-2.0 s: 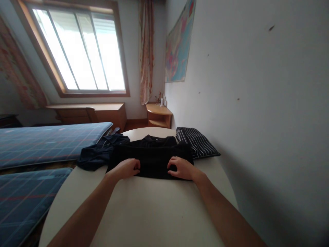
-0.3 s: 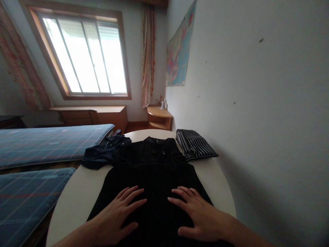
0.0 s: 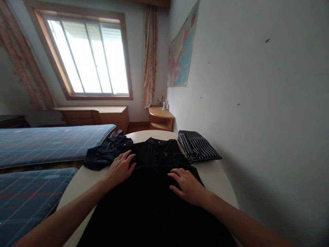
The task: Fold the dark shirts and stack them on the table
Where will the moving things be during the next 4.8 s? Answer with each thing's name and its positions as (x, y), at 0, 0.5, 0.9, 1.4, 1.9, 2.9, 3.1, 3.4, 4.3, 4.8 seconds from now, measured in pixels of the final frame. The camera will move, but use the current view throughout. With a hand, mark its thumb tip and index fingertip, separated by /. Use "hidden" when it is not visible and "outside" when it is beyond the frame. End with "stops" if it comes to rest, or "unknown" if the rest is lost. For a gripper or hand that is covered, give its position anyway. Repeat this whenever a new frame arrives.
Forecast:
black polo shirt: (154, 188) (151, 179) (146, 175) (150, 180) (152, 183) (150, 180) (150, 180) (148, 178) (146, 172) (149, 175)
left hand: (134, 163)/(135, 155) (130, 146)/(133, 142) (120, 138)/(120, 131) (148, 160)/(147, 152) (149, 164)/(146, 157) (150, 162)/(149, 153) unknown
right hand: (171, 187)/(167, 174) (163, 156)/(165, 151) (160, 149)/(162, 146) (160, 155)/(160, 153) (162, 159)/(164, 153) (176, 146)/(169, 143) (167, 154)/(164, 153) (165, 146)/(164, 142) (154, 140)/(156, 136) (166, 143)/(168, 139)

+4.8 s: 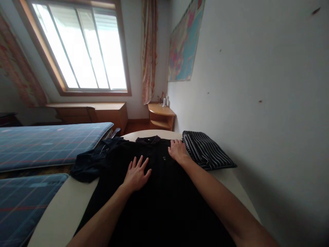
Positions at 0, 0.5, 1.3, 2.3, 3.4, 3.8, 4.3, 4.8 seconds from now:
black polo shirt: (150, 188) (152, 196) (153, 195) (153, 196) (153, 199) (151, 200) (149, 197) (147, 191)
left hand: (151, 170)/(148, 159) (150, 173)/(151, 161) (150, 172)/(151, 162) (150, 173)/(151, 162) (168, 180)/(170, 166) stops
right hand: (169, 148)/(171, 143) (181, 154)/(178, 151) (174, 162)/(173, 162) (192, 170)/(184, 162) (193, 167)/(188, 169) (177, 173)/(175, 164) (173, 165)/(176, 159) (165, 150)/(169, 146)

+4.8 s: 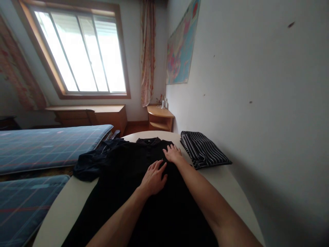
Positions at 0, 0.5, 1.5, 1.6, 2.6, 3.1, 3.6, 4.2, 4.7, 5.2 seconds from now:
black polo shirt: (147, 189) (147, 189) (147, 187) (147, 186) (147, 187) (149, 190) (150, 195) stops
right hand: (164, 149)/(168, 145) (168, 149)/(173, 145) (165, 145)/(169, 144) (166, 144)/(171, 144) (165, 148)/(171, 143) (168, 164)/(173, 155) (186, 171)/(184, 164) (195, 170)/(189, 167) (194, 169)/(193, 170) (186, 164)/(185, 159)

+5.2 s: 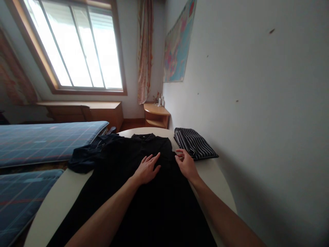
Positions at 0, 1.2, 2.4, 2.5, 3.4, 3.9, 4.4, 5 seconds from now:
black polo shirt: (143, 185) (138, 185) (134, 182) (134, 181) (132, 180) (133, 178) (133, 175) (133, 179)
left hand: (160, 166)/(160, 153) (153, 158)/(155, 153) (146, 160)/(150, 156) (146, 160)/(150, 155) (144, 159)/(147, 154) (145, 159)/(147, 154) (145, 156)/(147, 152) (146, 159)/(149, 154)
right hand: (176, 156)/(176, 151) (158, 174)/(157, 164) (160, 144)/(161, 140) (158, 141)/(161, 138) (144, 140)/(150, 137) (159, 136)/(159, 134) (159, 134)/(158, 133) (150, 157)/(148, 149)

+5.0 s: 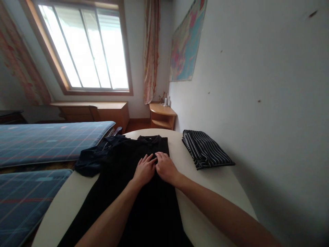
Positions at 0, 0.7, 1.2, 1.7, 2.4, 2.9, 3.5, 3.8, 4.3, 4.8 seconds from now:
black polo shirt: (140, 187) (155, 188) (158, 188) (157, 179) (159, 180) (157, 198) (155, 199) (155, 200) (154, 199) (153, 194)
left hand: (154, 165)/(157, 159) (167, 156)/(168, 151) (167, 151)/(165, 146) (164, 144)/(163, 139) (168, 149)/(169, 145) (173, 192)/(181, 190) (190, 226)/(196, 220) (183, 232)/(195, 226) outside outside
right hand: (158, 163)/(155, 154) (170, 171)/(171, 159) (173, 172)/(173, 160) (173, 170)/(170, 159) (175, 168)/(172, 160) (186, 176)/(179, 176) (182, 179)/(177, 175) (181, 180)/(177, 175) (179, 177)/(175, 172) (171, 151)/(167, 150)

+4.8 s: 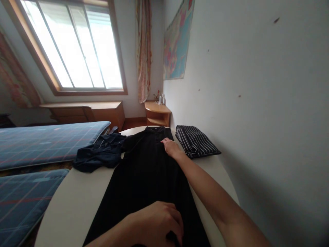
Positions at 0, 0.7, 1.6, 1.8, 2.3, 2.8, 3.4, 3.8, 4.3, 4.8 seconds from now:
black polo shirt: (148, 180) (147, 179) (147, 179) (149, 180) (158, 182) (160, 184) (160, 183) (159, 181) (159, 179) (159, 176)
left hand: outside outside (186, 243)/(194, 208) outside/(198, 218) outside/(219, 237) outside/(211, 239) (169, 187)/(172, 174) (130, 146)/(127, 141) (125, 146)/(120, 142) (123, 152)/(113, 141)
right hand: (165, 144)/(161, 143) (163, 143)/(160, 143) (161, 147)/(162, 143) (163, 147)/(162, 146) (166, 153)/(166, 146) (167, 155)/(167, 147) (169, 156)/(169, 148) unknown

